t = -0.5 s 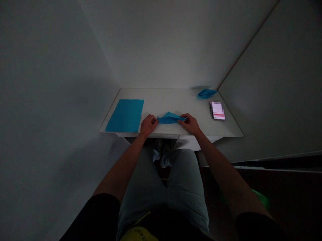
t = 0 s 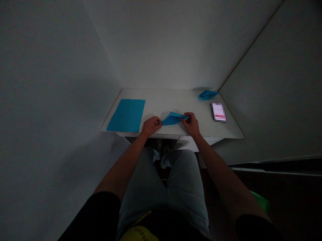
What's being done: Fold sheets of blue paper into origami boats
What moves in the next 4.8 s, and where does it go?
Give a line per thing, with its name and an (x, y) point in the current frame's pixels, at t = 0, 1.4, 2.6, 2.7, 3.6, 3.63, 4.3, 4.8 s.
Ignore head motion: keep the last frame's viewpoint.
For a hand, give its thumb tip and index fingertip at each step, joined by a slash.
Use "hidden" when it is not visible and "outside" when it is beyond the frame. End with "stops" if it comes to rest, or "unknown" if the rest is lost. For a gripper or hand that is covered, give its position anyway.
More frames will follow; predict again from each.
folded blue paper boat: (174, 118) (169, 124) (168, 117) (168, 118) (170, 121) (170, 121) (176, 117) (173, 118)
left hand: (161, 124)/(160, 123) (161, 122)/(163, 117) (164, 119)/(162, 120) (165, 119)/(163, 121) (161, 119)/(164, 117) (161, 119)/(164, 118) (170, 124)/(171, 121) (175, 125)/(172, 119)
right hand: (180, 119)/(183, 114) (176, 121)/(174, 117) (180, 115)/(175, 118) (179, 116)/(175, 118) (179, 118)/(177, 118) (179, 118)/(177, 118) (175, 119)/(178, 120) (173, 122)/(174, 119)

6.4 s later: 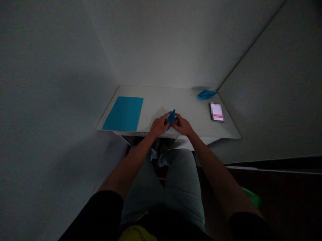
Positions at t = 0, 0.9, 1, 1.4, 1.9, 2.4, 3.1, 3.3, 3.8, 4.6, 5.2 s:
folded blue paper boat: (172, 118) (171, 119) (171, 118) (171, 119) (172, 117) (171, 113) (170, 116) (171, 116) (170, 116) (174, 115) (197, 93)
left hand: (169, 122)/(171, 112) (168, 116)/(169, 116) (168, 117)/(168, 117) (168, 118)/(169, 116) (166, 114)/(166, 116) (163, 111)/(160, 113) (161, 109)/(161, 116) (160, 108)/(160, 115) (158, 109)/(159, 112) (162, 112)/(159, 110) (165, 115)/(162, 113)
right hand: (170, 124)/(172, 114) (175, 118)/(174, 117) (177, 117)/(174, 118) (174, 118)/(174, 119) (178, 115)/(179, 118) (181, 113)/(183, 115) (182, 113)/(179, 124) (184, 112)/(182, 123) (181, 113)/(177, 116) (180, 118)/(180, 117) (196, 99)/(196, 99)

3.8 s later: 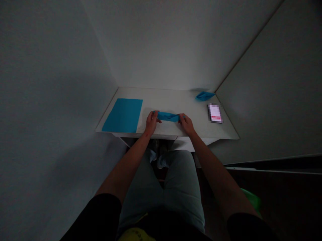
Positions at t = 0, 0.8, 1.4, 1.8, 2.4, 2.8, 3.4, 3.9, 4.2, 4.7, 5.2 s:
folded blue paper boat: (169, 117) (173, 116) (196, 95) stops
blue paper sheet: (123, 115) (123, 115) (123, 115) (123, 115) (134, 120) (162, 118) (165, 115) (164, 118) stops
left hand: (157, 110)/(158, 114) (161, 114)/(158, 112) (164, 116)/(161, 114) (163, 116)/(162, 115) (131, 136)/(136, 130) (161, 131)/(165, 130) (158, 123)/(153, 116) (155, 123)/(159, 118) (159, 125)/(158, 117) (158, 122)/(156, 115) (160, 126)/(158, 118)
right hand: (180, 115)/(176, 118) (178, 120)/(179, 119) (194, 101)/(195, 101) (177, 112)/(179, 107) (169, 126)/(171, 119) (171, 130)/(166, 122) (177, 122)/(183, 109) (171, 131)/(170, 123) (170, 135)/(169, 125) (170, 138)/(169, 130) (172, 120)/(173, 121)

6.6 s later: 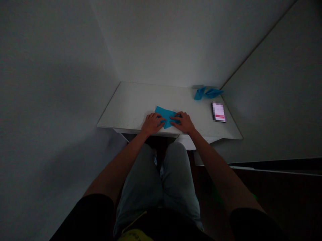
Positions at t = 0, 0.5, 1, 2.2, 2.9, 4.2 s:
left hand: (164, 123)/(165, 120) (159, 122)/(165, 119) (164, 124)/(164, 119) (159, 120)/(164, 117) (160, 114)/(160, 113) (160, 120)/(160, 114)
right hand: (170, 123)/(170, 118) (173, 119)/(171, 113) (171, 119)/(171, 114) (175, 118)/(174, 118) (184, 111)/(176, 117) (179, 118)/(178, 114)

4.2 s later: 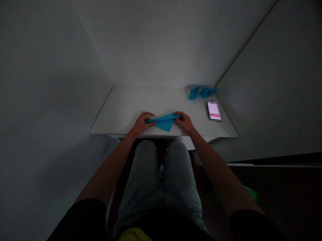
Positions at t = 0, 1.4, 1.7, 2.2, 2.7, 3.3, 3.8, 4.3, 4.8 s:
blue paper sheet: (165, 122) (162, 117) (163, 120) (164, 119) (162, 119) (161, 118) (159, 116) (158, 115) (157, 116)
left hand: (155, 123)/(155, 116) (149, 115)/(149, 110) (145, 113)/(147, 109) (150, 117)/(150, 112) (151, 117)/(148, 113) (150, 114)/(149, 116) (149, 110)/(146, 114) (146, 110)/(142, 109) (146, 110)/(144, 110)
right hand: (175, 119)/(173, 115) (173, 116)/(174, 111) (174, 115)/(175, 115) (175, 114)/(176, 115) (175, 115)/(176, 117) (173, 117)/(175, 116) (173, 117)/(176, 114) (173, 123)/(170, 116) (169, 123)/(168, 121)

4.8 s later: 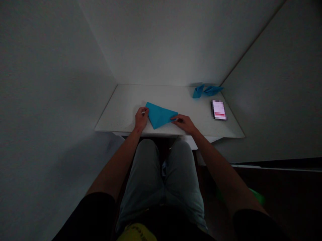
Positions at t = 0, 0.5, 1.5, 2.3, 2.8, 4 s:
blue paper sheet: (159, 115) (164, 115) (165, 111) (165, 112) (166, 110) (164, 113)
left hand: (149, 109)/(147, 109) (152, 112)/(148, 107) (153, 114)/(152, 114) (157, 117)/(154, 115) (155, 118)/(154, 114) (153, 114)/(152, 113)
right hand: (172, 122)/(171, 120) (176, 116)/(179, 108) (177, 115)/(178, 116) (177, 116)/(177, 112) (177, 116)/(177, 111) (175, 117)/(174, 114)

